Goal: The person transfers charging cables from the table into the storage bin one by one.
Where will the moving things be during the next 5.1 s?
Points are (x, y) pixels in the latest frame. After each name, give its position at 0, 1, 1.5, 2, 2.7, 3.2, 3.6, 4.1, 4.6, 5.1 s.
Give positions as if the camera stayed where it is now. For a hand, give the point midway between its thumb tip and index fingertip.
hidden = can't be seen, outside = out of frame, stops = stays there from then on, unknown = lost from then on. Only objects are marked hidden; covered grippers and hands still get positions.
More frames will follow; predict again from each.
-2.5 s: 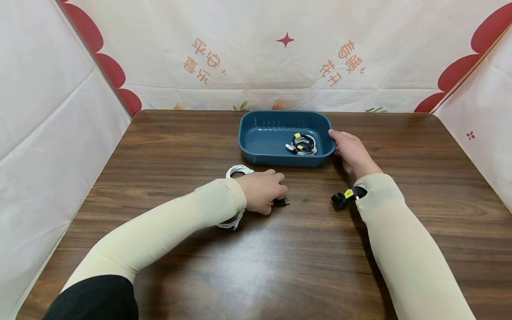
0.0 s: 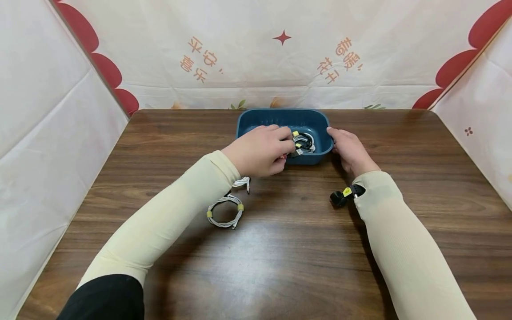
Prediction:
black coiled cable: hidden hidden (269, 137) (267, 144) (263, 147) stops
left hand: (294, 154) (297, 127) (290, 136) (290, 143) (287, 142) (291, 143) (295, 142) (282, 153) (266, 187) (254, 210)

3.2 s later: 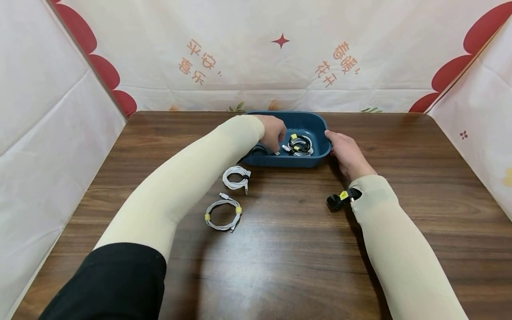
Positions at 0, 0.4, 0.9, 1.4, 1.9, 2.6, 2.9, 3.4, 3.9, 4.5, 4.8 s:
grey coiled cable with yellow ties: (223, 213) (223, 213) (223, 213) (223, 213) (223, 213) (223, 213) (232, 218) (229, 219) (236, 208) (249, 185) (252, 171)
left hand: (289, 145) (293, 144) (280, 156) (265, 189) (252, 212) (245, 220) (243, 224) (240, 224) (252, 209) (268, 188) (272, 172)

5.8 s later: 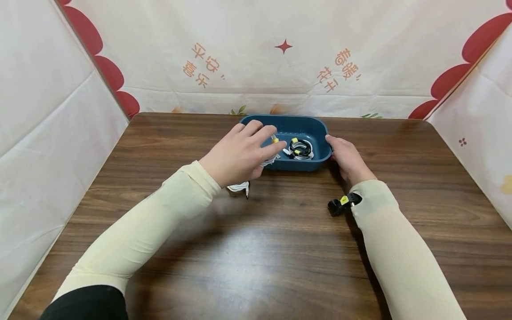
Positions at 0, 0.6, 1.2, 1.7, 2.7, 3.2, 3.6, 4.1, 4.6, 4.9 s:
grey coiled cable with yellow ties: (270, 151) (271, 141) (278, 137) (271, 136) (268, 148) stops
left hand: (281, 152) (284, 143) (292, 138) (292, 135) (286, 141) (287, 138) (284, 143) (276, 166) (262, 180) (259, 183)

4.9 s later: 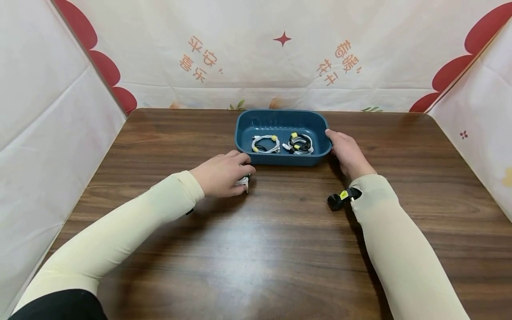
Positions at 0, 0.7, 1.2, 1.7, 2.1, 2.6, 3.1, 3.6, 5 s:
white coiled cable with black tie: (242, 180) (243, 182) (243, 183) (246, 185) (249, 185) (253, 183) (258, 173) (265, 158) (276, 131)
left hand: (258, 179) (256, 183) (256, 182) (258, 185) (262, 185) (265, 184) (272, 172) (280, 154) (290, 130)

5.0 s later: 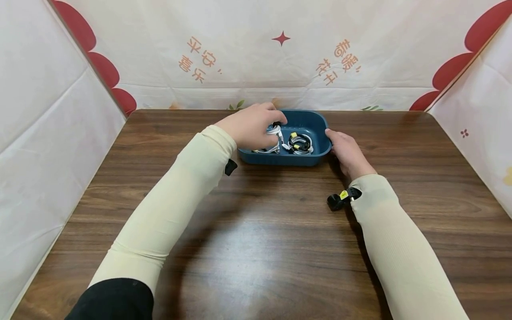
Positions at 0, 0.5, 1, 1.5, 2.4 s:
white coiled cable with black tie: (274, 132) (279, 124) (277, 132) (271, 140) (268, 142)
left hand: (289, 130) (293, 127) (291, 134) (284, 137) (285, 141)

